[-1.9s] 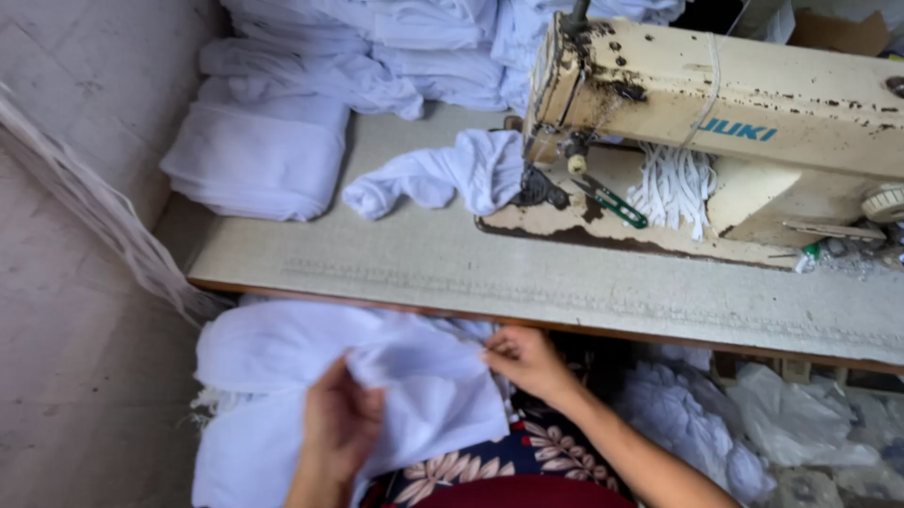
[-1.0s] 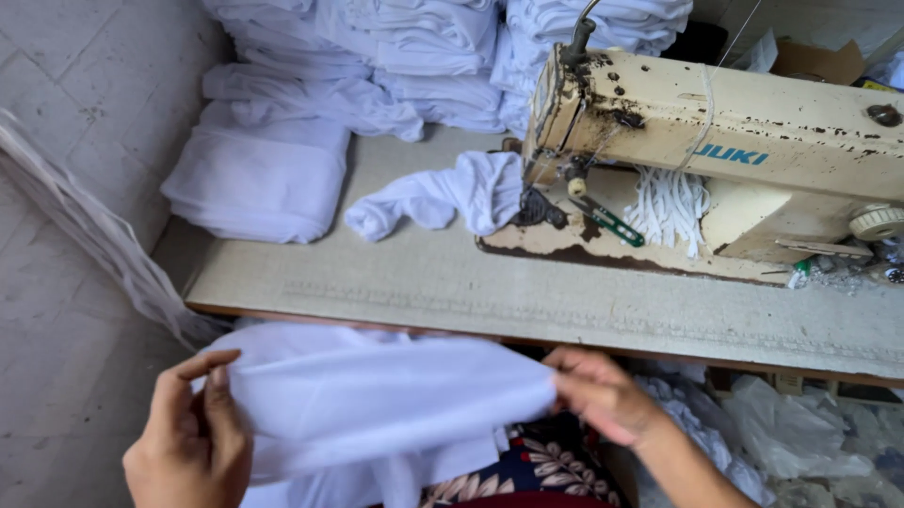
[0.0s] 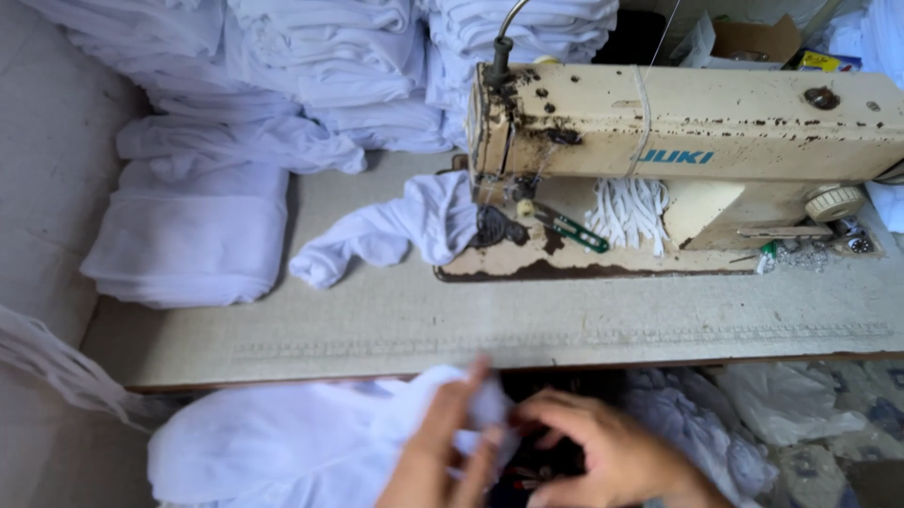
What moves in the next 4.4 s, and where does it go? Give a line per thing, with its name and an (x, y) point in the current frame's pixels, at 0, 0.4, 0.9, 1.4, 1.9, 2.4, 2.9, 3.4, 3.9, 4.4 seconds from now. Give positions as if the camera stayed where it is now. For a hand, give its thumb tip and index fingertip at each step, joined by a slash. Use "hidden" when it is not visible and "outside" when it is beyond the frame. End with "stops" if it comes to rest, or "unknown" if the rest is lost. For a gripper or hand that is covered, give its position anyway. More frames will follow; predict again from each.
white fabric piece: (445, 416) (514, 370) (500, 322) (498, 312) (496, 301) (496, 301) (496, 301) (496, 301) (497, 319) (502, 323)
thin white elastic strip: hidden hidden hidden hidden (539, 300) (429, 305) (459, 327) (455, 320) (471, 251) (479, 268)
left hand: (479, 428)/(474, 357) (482, 307)/(478, 318) (467, 226)/(465, 220) (457, 214)/(461, 203) (527, 312)/(535, 260) (312, 341)/(307, 334) (388, 313)/(395, 299) (465, 328)/(471, 299) (470, 252)/(473, 250) (474, 245)/(472, 243)
right hand: (534, 471)/(512, 407) (528, 333)/(536, 348) (502, 221)/(519, 228) (596, 209)/(616, 220) (529, 323)/(531, 325) (579, 309)/(576, 296) (547, 301)/(540, 292) (467, 330)/(474, 319) (483, 262)/(481, 254) (491, 254)/(494, 253)

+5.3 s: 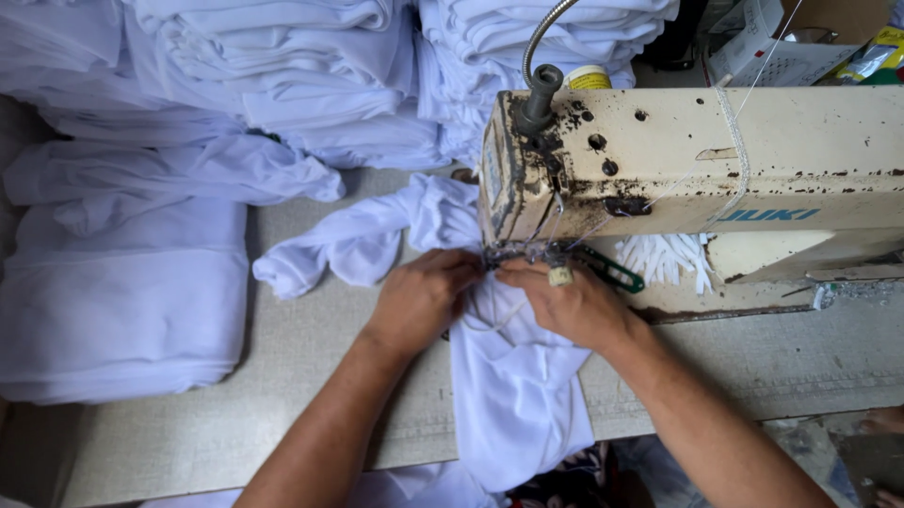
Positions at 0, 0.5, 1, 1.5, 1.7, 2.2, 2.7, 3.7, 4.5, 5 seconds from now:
white fabric piece: (518, 378) (521, 380) (528, 387) (490, 397) (460, 400) (463, 399) (455, 391) (401, 349) (394, 381) (368, 381)
thin white elastic strip: (492, 310) (517, 318) (517, 318) (517, 318) (509, 312) (493, 298) (480, 294) (454, 287) hidden hidden
left hand: (463, 290)/(480, 280) (483, 298)/(493, 279) (535, 319)/(507, 261) (495, 318)/(505, 277) (483, 313)/(496, 285) (492, 307)/(511, 290) (490, 308)/(513, 287) (325, 406)/(360, 353) (498, 494)/(530, 439) (482, 369)/(500, 342)
right hand: (523, 280)/(497, 278) (562, 284)/(562, 272) (820, 306)/(806, 285) (615, 288)/(618, 270) (574, 271)/(570, 256) (585, 259)/(586, 258) (516, 280)/(533, 284) (496, 428)/(490, 413) (525, 436)/(511, 386) (508, 437)/(495, 429)

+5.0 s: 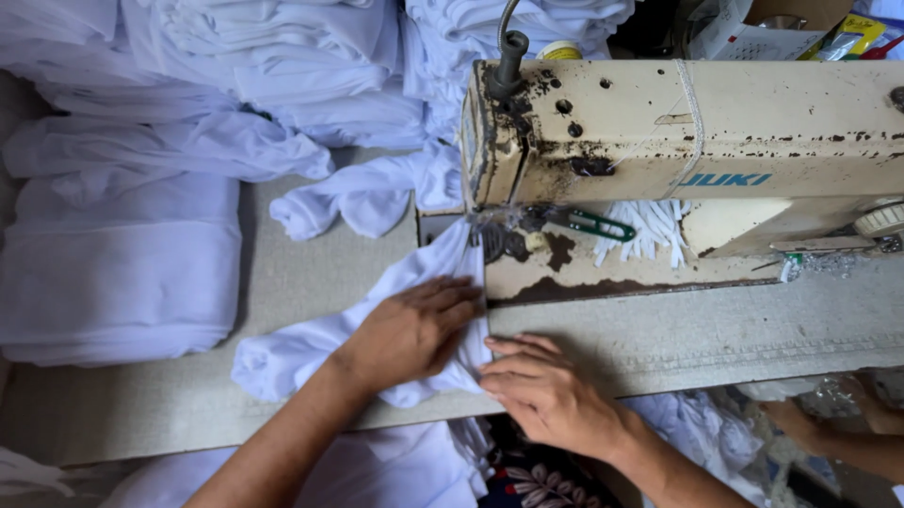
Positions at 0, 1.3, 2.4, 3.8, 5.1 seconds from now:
white fabric piece: (360, 339) (378, 310) (362, 283) (390, 314) (384, 320)
left hand: (468, 328)/(485, 303) (488, 365)/(493, 349) (458, 283)/(465, 270) (492, 373)/(465, 368) (473, 335)/(480, 315)
right hand: (493, 392)/(480, 385) (509, 365)/(504, 376) (483, 309)/(473, 310) (500, 405)/(497, 403) (493, 403)/(483, 393)

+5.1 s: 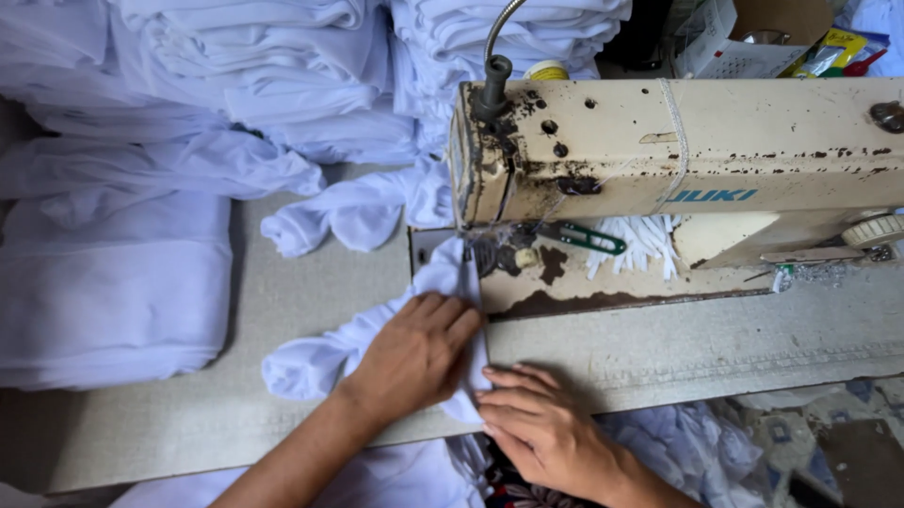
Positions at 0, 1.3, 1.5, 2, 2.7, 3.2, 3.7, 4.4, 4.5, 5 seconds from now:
white fabric piece: (374, 336) (362, 297) (338, 284) (368, 290) stops
left hand: (465, 350)/(471, 329) (456, 305)/(467, 289) (436, 270)/(440, 247) outside/(415, 501) (406, 507)/outside outside outside outside outside outside/(479, 496)
right hand: (484, 419)/(474, 409) (478, 340)/(462, 336) (448, 319)/(434, 295) (462, 501)/(452, 453) outside/(461, 507) outside outside outside outside (534, 477)/(532, 486)

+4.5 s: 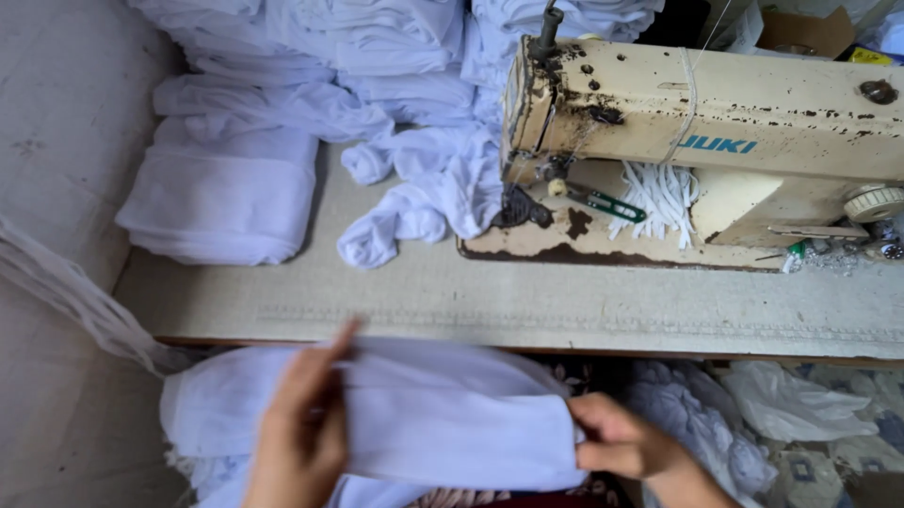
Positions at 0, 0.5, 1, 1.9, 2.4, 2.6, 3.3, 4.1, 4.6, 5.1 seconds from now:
white fabric piece: (438, 421) (499, 383) (527, 312) (520, 289) (511, 243) (511, 243) (511, 243) (511, 243) (516, 279) (520, 273)
thin white elastic strip: hidden hidden hidden hidden hidden (531, 304) (463, 311) (494, 327) (505, 252) (514, 258)
left hand: (348, 390)/(364, 330) (501, 352)/(495, 349) (496, 245)/(498, 239) (488, 189)/(495, 176) (537, 278)/(544, 223) (495, 317)/(522, 291) (321, 319)/(326, 314) (489, 321)/(495, 299) (498, 223)/(499, 221) (499, 225)/(495, 216)
right hand: (573, 458)/(566, 450) (540, 362)/(537, 373) (544, 248)/(547, 253) (606, 187)/(623, 198) (536, 292)/(528, 286) (530, 315)/(523, 312) (612, 302)/(609, 297) (488, 332)/(497, 314) (509, 227)/(508, 223) (511, 239)/(520, 234)

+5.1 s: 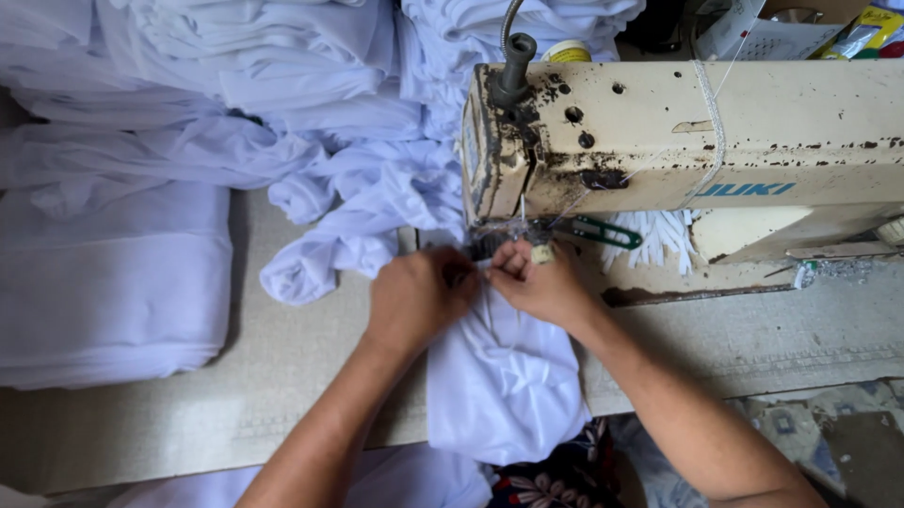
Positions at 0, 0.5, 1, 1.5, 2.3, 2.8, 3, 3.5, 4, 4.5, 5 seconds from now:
white fabric piece: (506, 367) (506, 366) (499, 356) (507, 372) (454, 376) (441, 371) (440, 374) (442, 350) (345, 357) (387, 362) (359, 369)
thin white elastic strip: (494, 310) (483, 306) (481, 286) hidden hidden hidden hidden (464, 278) hidden hidden hidden
green thread snips: (600, 231) (600, 231) (600, 231) (600, 231) (576, 224) (585, 234) (589, 238) (601, 250) stops
left hand: (472, 281)/(466, 266) (444, 293)/(472, 281) (455, 262)/(466, 260) (527, 298)/(493, 236) (481, 288)/(483, 263) (476, 283)/(489, 262) (478, 281)/(495, 257) (499, 377)/(484, 341) (425, 320)/(447, 285) (482, 441)/(519, 403) (468, 350)/(483, 320)
right hand: (488, 282)/(498, 274) (512, 278)/(492, 284) (508, 262)/(484, 258) (785, 246)/(789, 248) (582, 229)/(576, 215) (527, 261)/(549, 261) (508, 254)/(541, 262) (493, 347)/(496, 301) (464, 426)/(485, 417) (517, 403)/(513, 338) (489, 419)/(480, 412)

